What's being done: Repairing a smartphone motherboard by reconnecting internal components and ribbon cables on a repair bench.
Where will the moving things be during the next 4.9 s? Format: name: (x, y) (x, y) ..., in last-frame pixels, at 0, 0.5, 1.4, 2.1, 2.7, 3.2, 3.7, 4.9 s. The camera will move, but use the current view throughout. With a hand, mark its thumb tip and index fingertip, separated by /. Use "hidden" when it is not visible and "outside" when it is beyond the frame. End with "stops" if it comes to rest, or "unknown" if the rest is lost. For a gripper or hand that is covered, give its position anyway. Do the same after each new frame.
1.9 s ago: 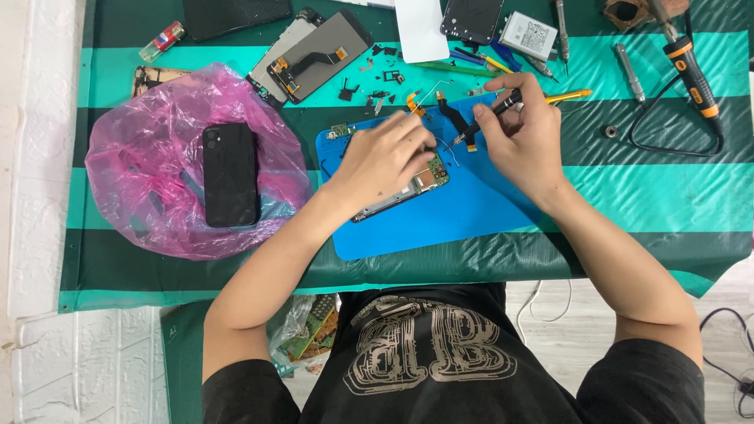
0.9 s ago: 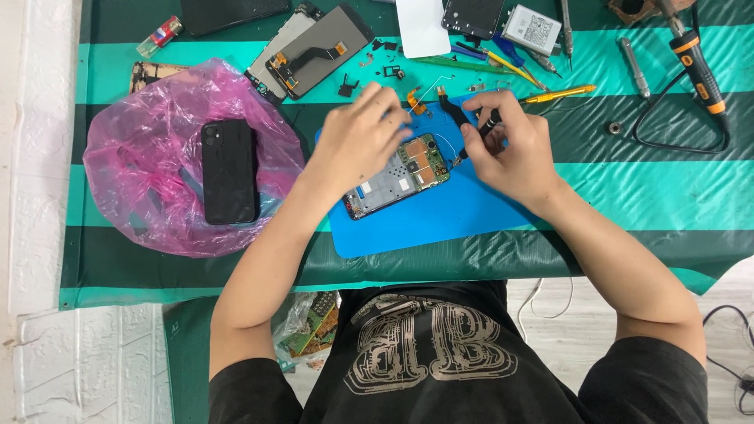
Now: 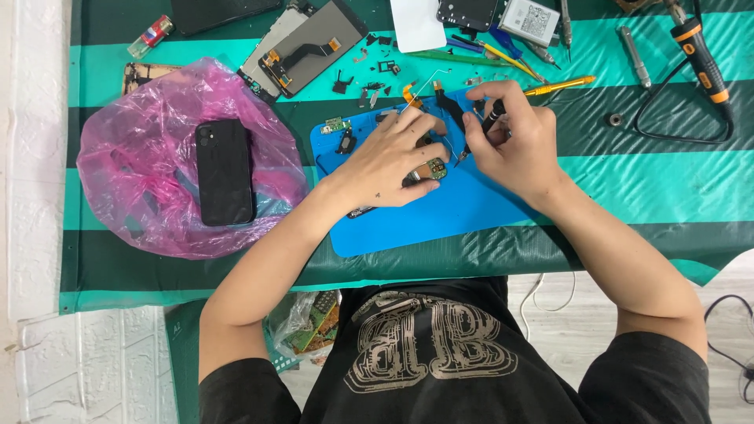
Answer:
left hand: (439, 185)/(443, 160) (437, 184)/(446, 158) (440, 170)/(441, 168) (436, 163)/(440, 160) (397, 105)/(401, 100) (402, 113)/(409, 108) (446, 185)/(441, 164) (442, 166)/(440, 167)

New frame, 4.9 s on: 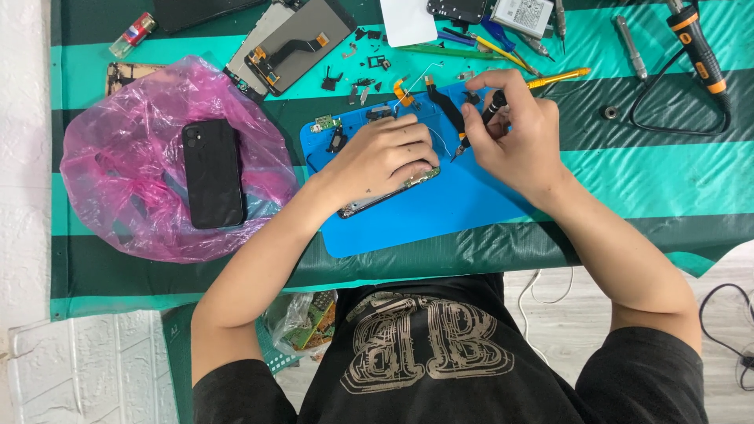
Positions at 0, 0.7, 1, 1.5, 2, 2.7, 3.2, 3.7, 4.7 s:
left hand: (436, 163)/(434, 164) (432, 152)/(432, 161) (435, 152)/(431, 161) (433, 147)/(431, 159) (436, 150)/(430, 159) (420, 125)/(423, 132) (383, 106)/(383, 116) (390, 108)/(391, 113) (394, 121)/(390, 121)

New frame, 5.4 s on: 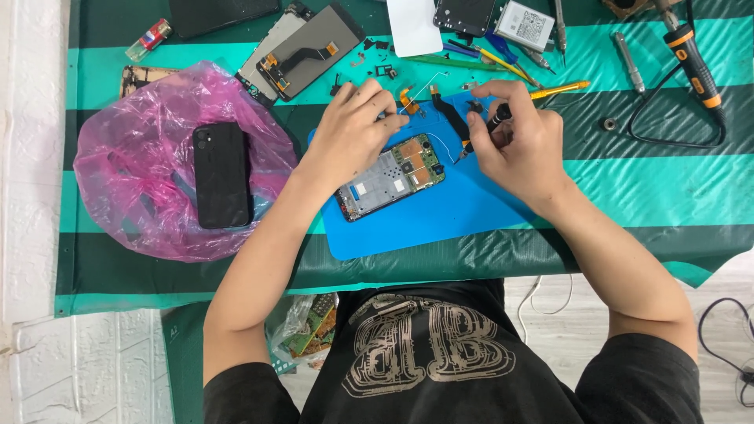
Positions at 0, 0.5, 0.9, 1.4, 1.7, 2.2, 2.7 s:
opened smartphone with exposed motherboard: (389, 178) (399, 179) (410, 162) (408, 154) (406, 148) (404, 138) (403, 145)
black precision screwdriver: (487, 131) (485, 137) (469, 142) (468, 153) (470, 157) stops
left hand: (396, 122)/(408, 115) (423, 195)/(421, 130) (430, 174)/(429, 113) (433, 161)/(429, 111) (433, 154)/(425, 102) (432, 149)/(410, 90) (438, 160)/(413, 97)
right hand: (471, 113)/(479, 95) (483, 131)/(467, 90) (465, 137)/(461, 114) (462, 130)/(459, 111) (467, 136)/(445, 130) (464, 132)/(445, 127) (460, 151)/(440, 126)

